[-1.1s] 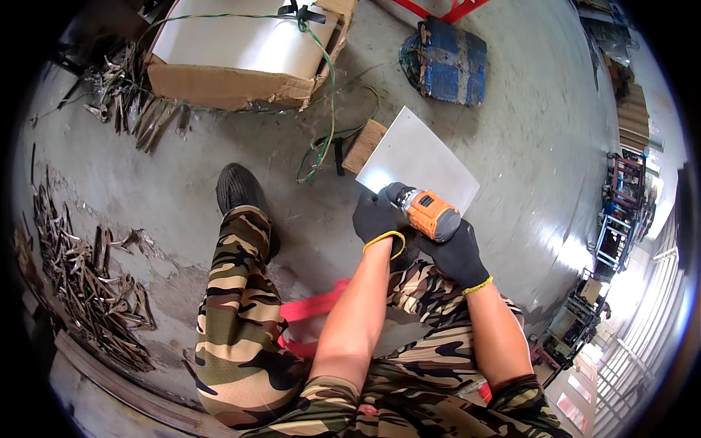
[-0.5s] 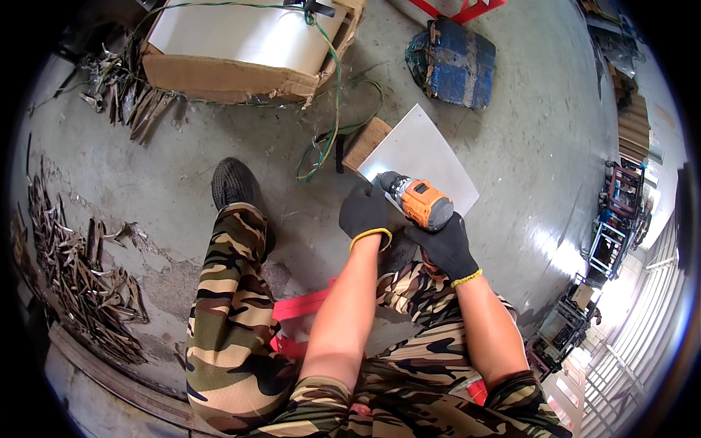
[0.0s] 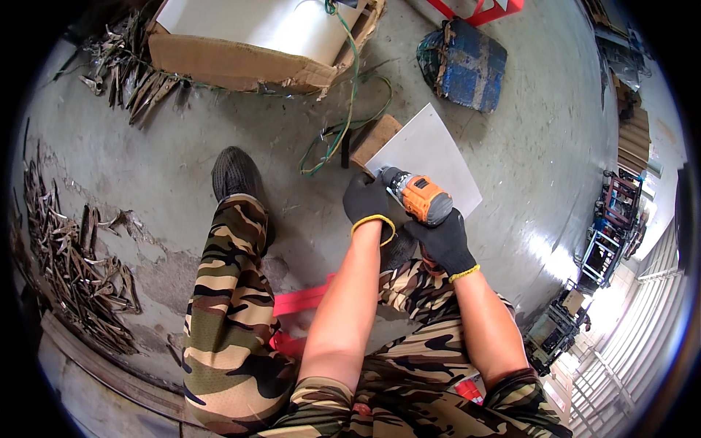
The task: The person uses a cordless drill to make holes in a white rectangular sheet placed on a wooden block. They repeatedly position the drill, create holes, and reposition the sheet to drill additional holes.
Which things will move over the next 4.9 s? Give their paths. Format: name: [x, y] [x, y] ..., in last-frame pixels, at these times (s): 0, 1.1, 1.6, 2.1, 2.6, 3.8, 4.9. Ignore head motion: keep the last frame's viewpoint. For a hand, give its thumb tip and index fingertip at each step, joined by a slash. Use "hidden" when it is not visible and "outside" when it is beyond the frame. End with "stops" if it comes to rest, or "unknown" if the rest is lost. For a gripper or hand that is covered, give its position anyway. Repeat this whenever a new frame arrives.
orange cordless drill: [422, 198] [421, 196] [422, 195] [419, 187] [416, 180] [411, 181] [407, 181]
white rectangular sheet: [426, 161] [426, 159] [425, 158] [427, 153] [406, 148] stops
left hand: [380, 175]/[373, 181] [379, 173]/[372, 181] [380, 171]/[372, 180] [381, 173]/[375, 179] [463, 176]/[450, 162] [454, 178]/[448, 175] [449, 177]/[446, 175]
right hand: [408, 223]/[414, 207] [407, 221]/[412, 210] [406, 222]/[412, 212] [411, 213]/[417, 206] [419, 200]/[419, 188] [386, 206]/[397, 185] [375, 229]/[399, 202]

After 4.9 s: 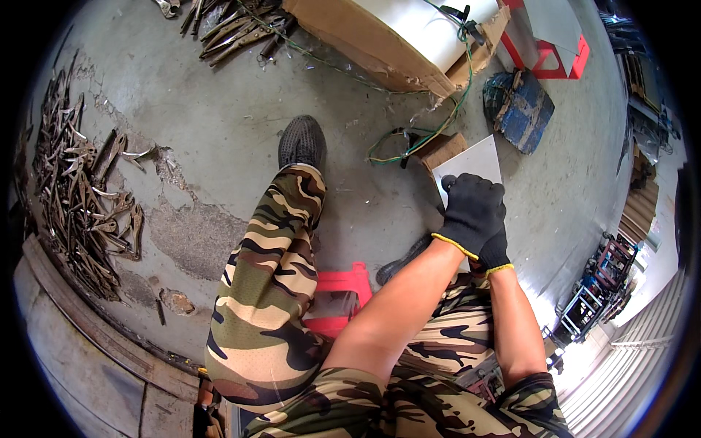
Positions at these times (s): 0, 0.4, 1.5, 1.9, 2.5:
orange cordless drill: [467, 194] [466, 194] [477, 220] [472, 221] [452, 222]
white rectangular sheet: [472, 165] [472, 165] [467, 186] [456, 186] [456, 186]
left hand: [498, 200]/[495, 197] [497, 201]/[495, 197] [437, 206]/[425, 203] [420, 198]/[410, 196] [422, 200]/[426, 199]
right hand: [434, 226]/[458, 209] [439, 221]/[454, 202] [464, 240]/[466, 230] [461, 243]/[462, 229] [444, 241]/[448, 224]

